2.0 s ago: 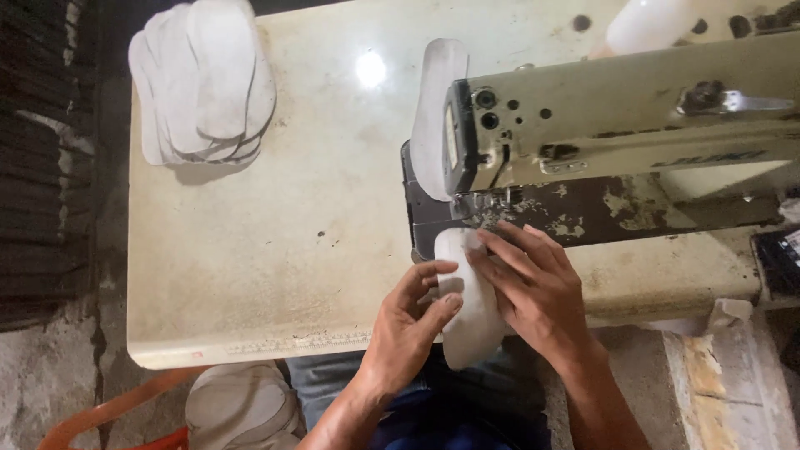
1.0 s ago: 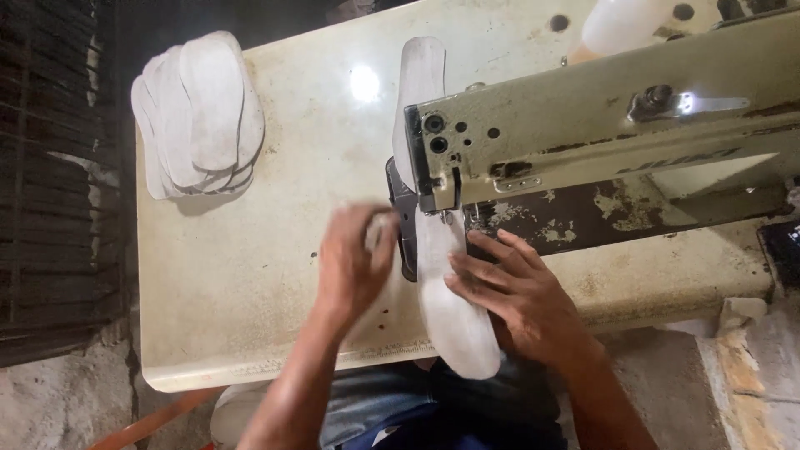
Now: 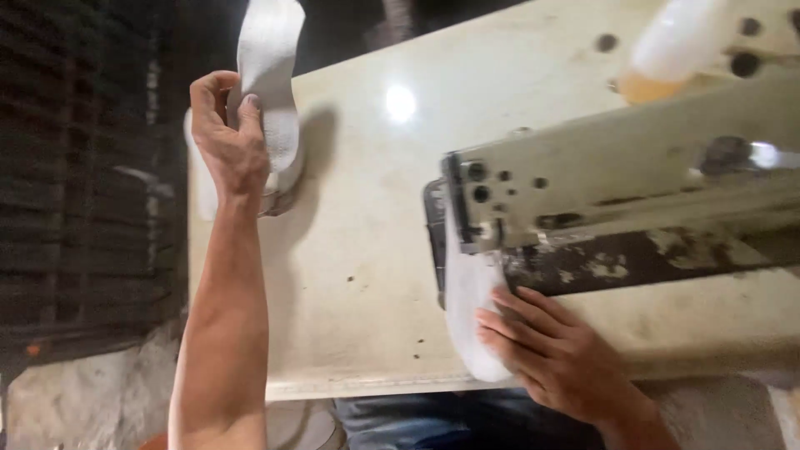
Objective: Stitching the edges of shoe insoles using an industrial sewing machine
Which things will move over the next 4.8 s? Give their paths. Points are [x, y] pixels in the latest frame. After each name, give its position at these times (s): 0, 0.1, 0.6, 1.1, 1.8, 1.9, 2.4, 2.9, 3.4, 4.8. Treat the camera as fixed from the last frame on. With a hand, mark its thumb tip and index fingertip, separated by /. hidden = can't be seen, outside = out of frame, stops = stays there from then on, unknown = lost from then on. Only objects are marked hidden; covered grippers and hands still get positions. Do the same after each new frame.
white fabric insole: [269, 72] [246, 93] [246, 134] stops
white fabric insole: [475, 294] [473, 288] [469, 270] [489, 234] [484, 225] [483, 227] [467, 216] [464, 201] [462, 234] [458, 96]
white fabric insole: hidden hidden hidden hidden hidden hidden hidden outside [476, 373] [503, 336]
left hand: [248, 99]/[236, 80] [227, 126]/[207, 107] [136, 374]/[107, 375] [323, 441]/[313, 433] [308, 432]/[299, 417] [306, 430]/[300, 421] [290, 436]/[293, 435] outside/[334, 445] [447, 360]/[459, 346] [468, 306]/[473, 276]
right hand: [500, 360]/[477, 334] [497, 354]/[475, 331] [500, 349]/[474, 323] [502, 332]/[491, 310] [488, 334]/[491, 304] [487, 331]/[488, 306] [481, 328]/[481, 291] [483, 334]/[489, 283] [522, 323]/[503, 280] [528, 350]/[501, 325]

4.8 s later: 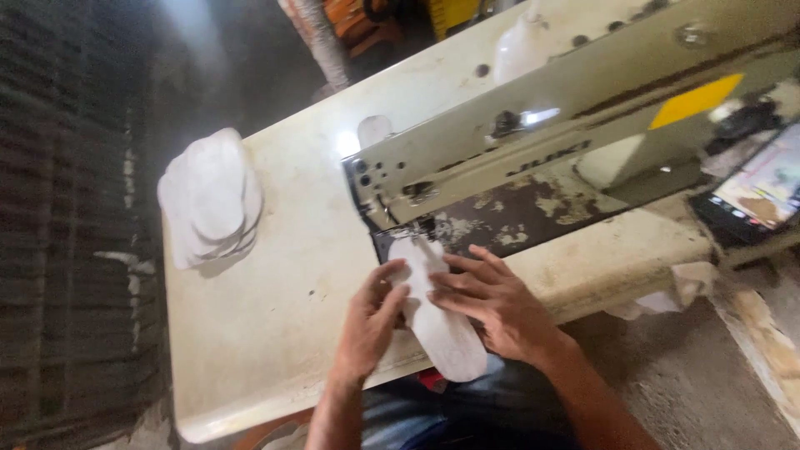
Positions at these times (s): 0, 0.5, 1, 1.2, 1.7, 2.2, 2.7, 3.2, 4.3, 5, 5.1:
white fabric insole: [375, 131] [375, 131] [357, 142] [339, 149] [239, 181] stops
white fabric insole: [435, 306] [427, 293] [424, 292] [421, 291] [412, 279] [408, 264] [403, 252] [399, 242] [392, 227] [377, 131] [377, 131]
white fabric insole: hidden hidden hidden hidden hidden hidden hidden hidden [338, 414] [434, 338] [436, 334]
left hand: [404, 288]/[408, 265] [358, 195]/[339, 173] [351, 173]/[349, 169] [337, 171]/[339, 172] [165, 215]/[128, 191] outside outside outside [304, 422]/[298, 400] [403, 345]/[416, 319] [405, 336]/[416, 312]
right hand: [453, 311]/[428, 295] [447, 310]/[435, 300] [441, 321]/[435, 294] [445, 312]/[436, 298] [447, 323]/[425, 305] [440, 321]/[425, 302] [438, 309]/[423, 297] [437, 298]/[423, 292] [434, 295]/[421, 277] [445, 297]/[430, 269] [451, 299]/[431, 269]

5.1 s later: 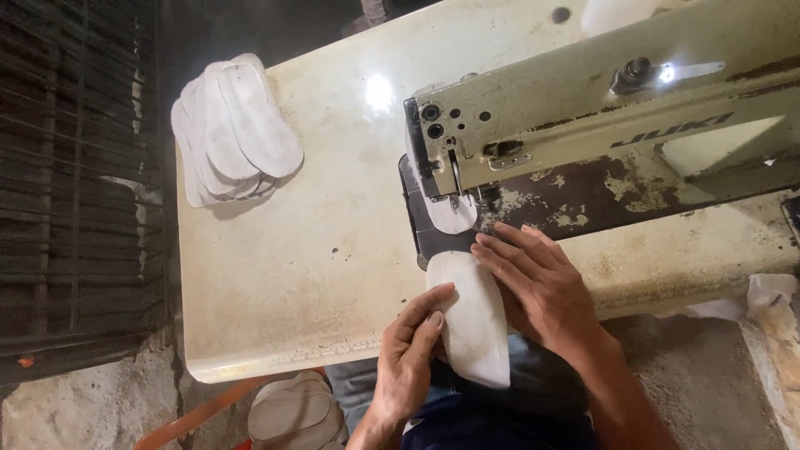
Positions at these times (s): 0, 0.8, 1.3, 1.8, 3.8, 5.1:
white fabric insole: [470, 318] [472, 277] [475, 284] [467, 275] [447, 231] [437, 206]
left hand: [436, 315]/[449, 290] [445, 278]/[451, 248] [447, 266]/[444, 232] [374, 182]/[377, 142] [232, 435]/[228, 439] outside
right hand: [494, 283]/[476, 247] [499, 282]/[484, 248] [493, 315]/[474, 281] [483, 299]/[478, 277] [484, 304]/[468, 283] [474, 289]/[465, 273]

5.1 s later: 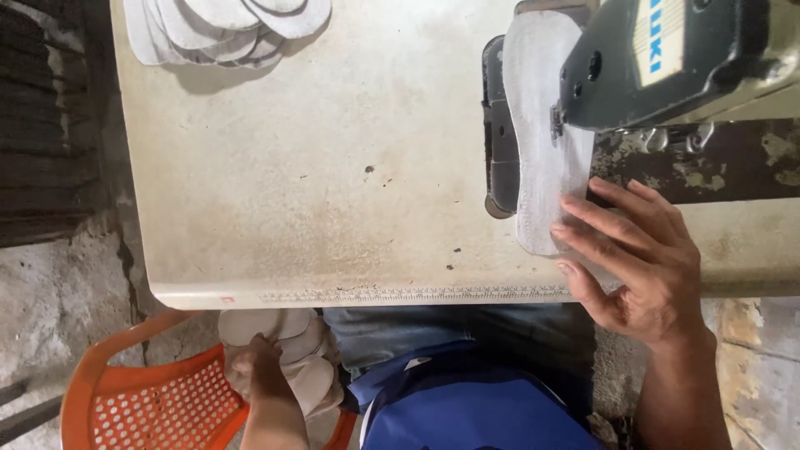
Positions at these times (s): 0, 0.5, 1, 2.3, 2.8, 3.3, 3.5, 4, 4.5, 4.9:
white fabric insole: [546, 135] [549, 126] [558, 115] [575, 159] [576, 152] [576, 152] [576, 152] [576, 152] [576, 152] outside
off-white fabric insole: [254, 325] [261, 328] [164, 362] [537, 311] [552, 320] [559, 299] [558, 286] [562, 269] [558, 257] [552, 245]
left hand: [239, 383]/[273, 360] [264, 358]/[257, 353] [139, 384]/[113, 389] [513, 336]/[507, 276] [524, 338]/[516, 269] [540, 310]/[532, 239] [542, 296]/[532, 229] [549, 282]/[534, 214] [561, 359]/[575, 309] [530, 26]/outside
right hand: [566, 255]/[557, 233] [570, 253]/[563, 226] [573, 241]/[576, 213] [592, 251]/[596, 205] [593, 258]/[597, 204] [600, 248]/[602, 207] [599, 248]/[607, 206] [621, 251]/[611, 213] [613, 268]/[586, 246] [594, 272]/[593, 252]

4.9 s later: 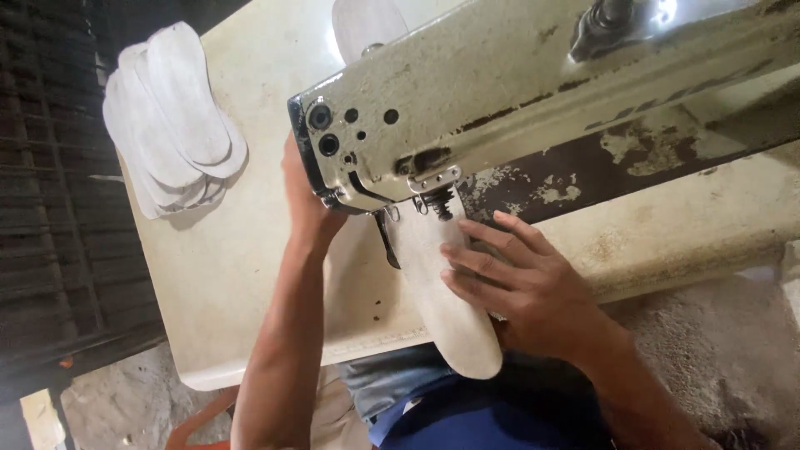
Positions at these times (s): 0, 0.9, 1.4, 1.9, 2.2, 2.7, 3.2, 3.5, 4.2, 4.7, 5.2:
white fabric insole: [368, 30] [182, 66] [164, 158] stops
off-white fabric insole: [440, 278] [427, 267] [416, 245] [416, 234] [412, 219] [412, 201] [400, 192] [398, 180] [393, 164] [388, 153] [366, 29]
tan-stained insole: hidden hidden hidden hidden hidden hidden hidden hidden hidden [298, 385] [441, 322]
left hand: [367, 115]/[355, 93] [176, 86]/[161, 60] [92, 358]/[54, 372] unknown
right hand: [462, 297]/[451, 280] [461, 296]/[438, 284] [459, 316]/[443, 287] [462, 302]/[443, 286] [464, 298]/[446, 282] [457, 286]/[448, 278] [448, 289]/[444, 267] [449, 278]/[444, 260] [450, 278]/[447, 256] [452, 277]/[447, 255] [465, 292]/[456, 249]

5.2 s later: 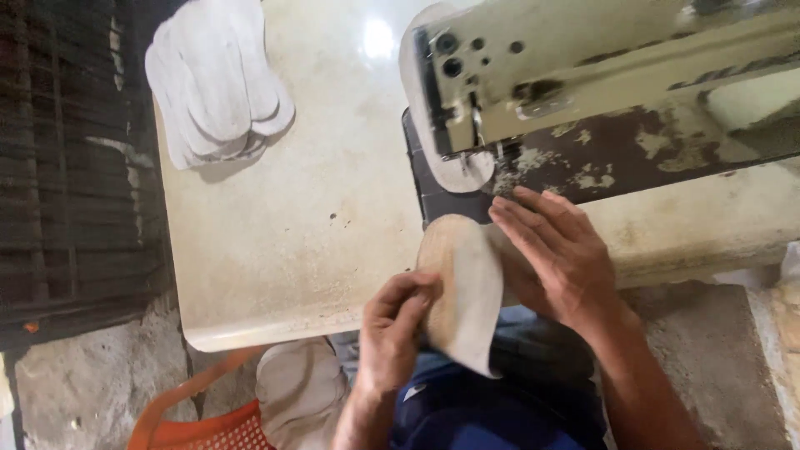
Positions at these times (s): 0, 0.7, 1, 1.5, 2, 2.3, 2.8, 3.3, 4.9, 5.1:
off-white fabric insole: [425, 106] [425, 106] [425, 106] [425, 106] [409, 22] [387, 55] [287, 23] [248, 115] [248, 115] hidden
tan-stained insole: [462, 290] [488, 267] [491, 265] [490, 261] [478, 256] [474, 246] [465, 230] [453, 210] hidden [508, 181]
left hand: [425, 296]/[430, 283] [459, 267]/[452, 227] [459, 257]/[454, 217] [401, 143]/[389, 127] [395, 62]/[396, 57] [371, 59]/[362, 50] [278, 50]/[270, 55] [91, 279]/[50, 275] [302, 380]/[296, 378] [283, 375]/[277, 364]
right hand: [495, 256]/[494, 212] [525, 242]/[495, 220] [524, 288]/[488, 239] [504, 272]/[489, 245] [492, 277]/[482, 244] [489, 281]/[476, 242] [487, 279]/[472, 241] [496, 291]/[473, 241] unknown

